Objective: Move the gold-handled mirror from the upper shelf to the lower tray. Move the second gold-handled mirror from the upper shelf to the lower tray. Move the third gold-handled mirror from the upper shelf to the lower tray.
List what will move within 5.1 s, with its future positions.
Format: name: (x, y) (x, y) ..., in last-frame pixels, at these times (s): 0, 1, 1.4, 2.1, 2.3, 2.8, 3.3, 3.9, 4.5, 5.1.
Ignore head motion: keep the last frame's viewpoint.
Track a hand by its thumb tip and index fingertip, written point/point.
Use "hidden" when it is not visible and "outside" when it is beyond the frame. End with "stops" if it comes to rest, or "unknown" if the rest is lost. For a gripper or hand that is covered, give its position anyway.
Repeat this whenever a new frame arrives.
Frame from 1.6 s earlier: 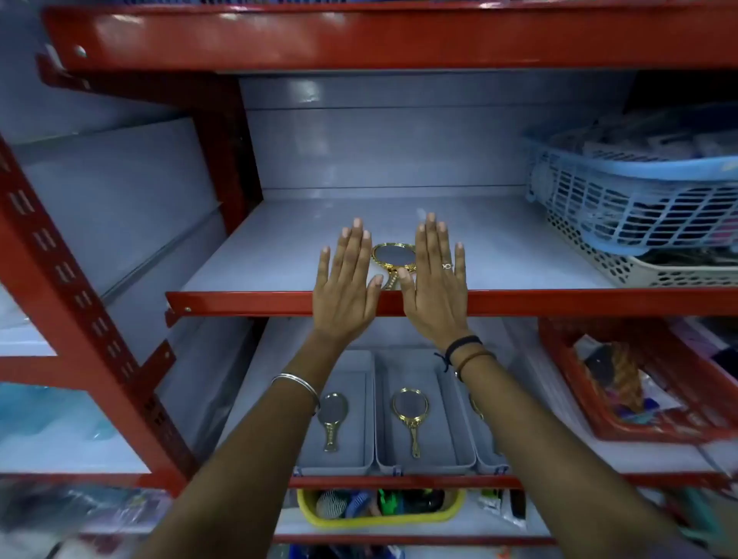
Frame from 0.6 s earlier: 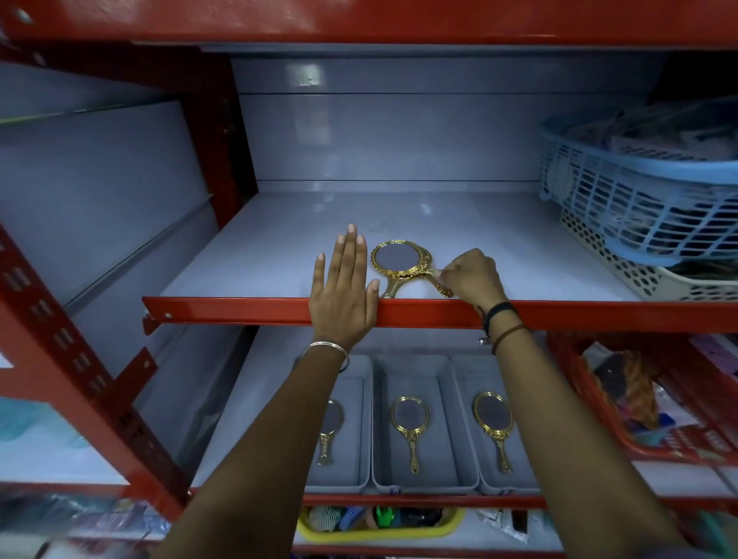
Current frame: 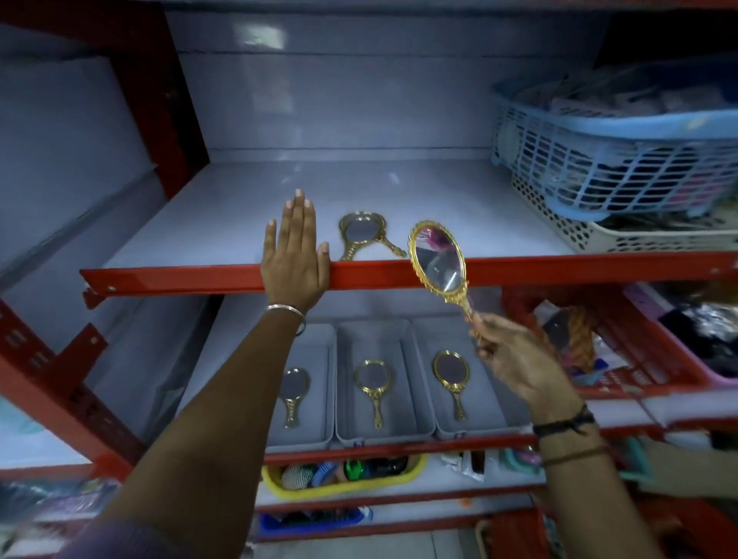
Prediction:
oval gold hand mirror: (445, 274) (449, 366) (439, 375) stops
small gold hand mirror: (357, 236) (357, 236) (357, 236) (351, 219) (343, 205) (304, 379) (291, 390) stops
round gold hand mirror: (378, 237) (378, 237) (378, 237) (378, 237) (378, 237) (378, 237) (378, 237) (368, 226) (376, 222) (366, 285)
left hand: (321, 240)/(300, 201) (318, 238)/(298, 202) (310, 237)/(291, 198) (295, 235)/(278, 195) (276, 236)/(264, 196) (264, 240)/(256, 200) stops
right hand: (469, 318)/(465, 320) (469, 378)/(474, 390) (432, 257)/(437, 276) (349, 229)/(353, 233) (343, 221)/(345, 230) (309, 402)/(307, 407) (296, 388)/(298, 396) (379, 245)/(385, 232) (385, 244)/(392, 225) (370, 328)/(373, 329)

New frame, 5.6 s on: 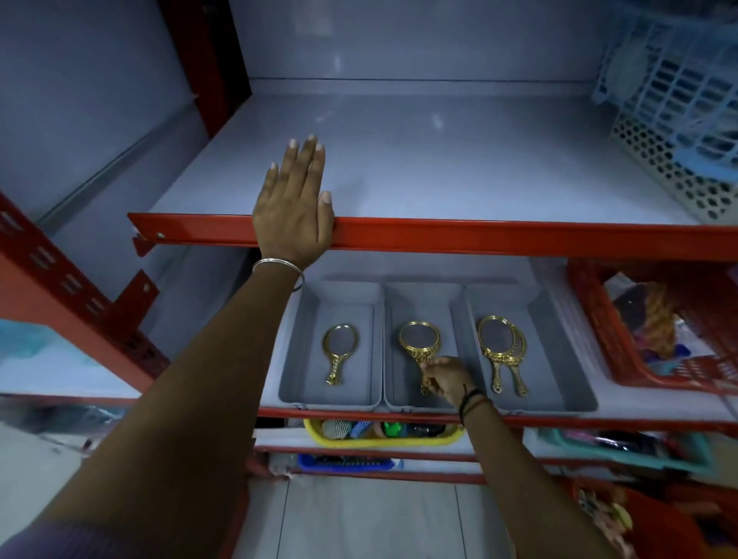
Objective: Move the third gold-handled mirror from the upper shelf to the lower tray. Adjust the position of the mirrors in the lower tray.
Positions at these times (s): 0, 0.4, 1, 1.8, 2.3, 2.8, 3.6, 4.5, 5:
oval gold hand mirror: (513, 356) (513, 356) (513, 356) (513, 356) (513, 356) (513, 356) (513, 356) (519, 342) (516, 347)
left hand: (324, 189)/(314, 145) (325, 192)/(316, 149) (318, 352)/(322, 331) (320, 365)/(329, 366) (322, 365)/(330, 367) (363, 328)/(372, 326) (415, 364)/(414, 371) (466, 340)/(476, 343) (494, 354)/(494, 355)
right hand: (421, 369)/(432, 373) (422, 354)/(430, 370) (351, 366)/(346, 372) (345, 366)/(343, 366) (348, 365)/(342, 368) (427, 348)/(426, 342) (435, 380)/(426, 378) (502, 357)/(500, 360) (508, 365)/(514, 371)

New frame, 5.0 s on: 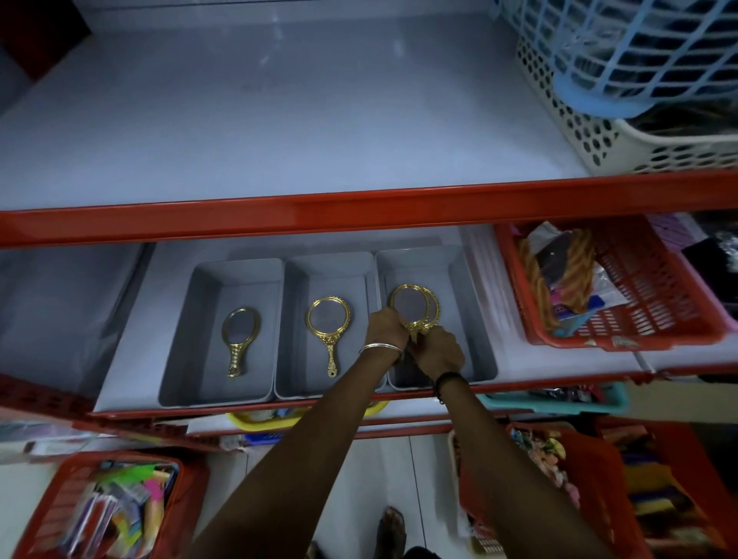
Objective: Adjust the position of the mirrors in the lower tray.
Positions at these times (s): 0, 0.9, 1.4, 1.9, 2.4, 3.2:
left hand: (394, 328)/(398, 329) (415, 339)/(416, 344) (419, 343)/(419, 345) (418, 344)/(418, 350) (420, 350)/(418, 354) (416, 345)/(416, 352)
right hand: (412, 337)/(421, 342) (434, 354)/(426, 350) (435, 350)/(422, 346) (439, 349)/(427, 342) (437, 352)/(429, 344) (436, 345)/(425, 347)

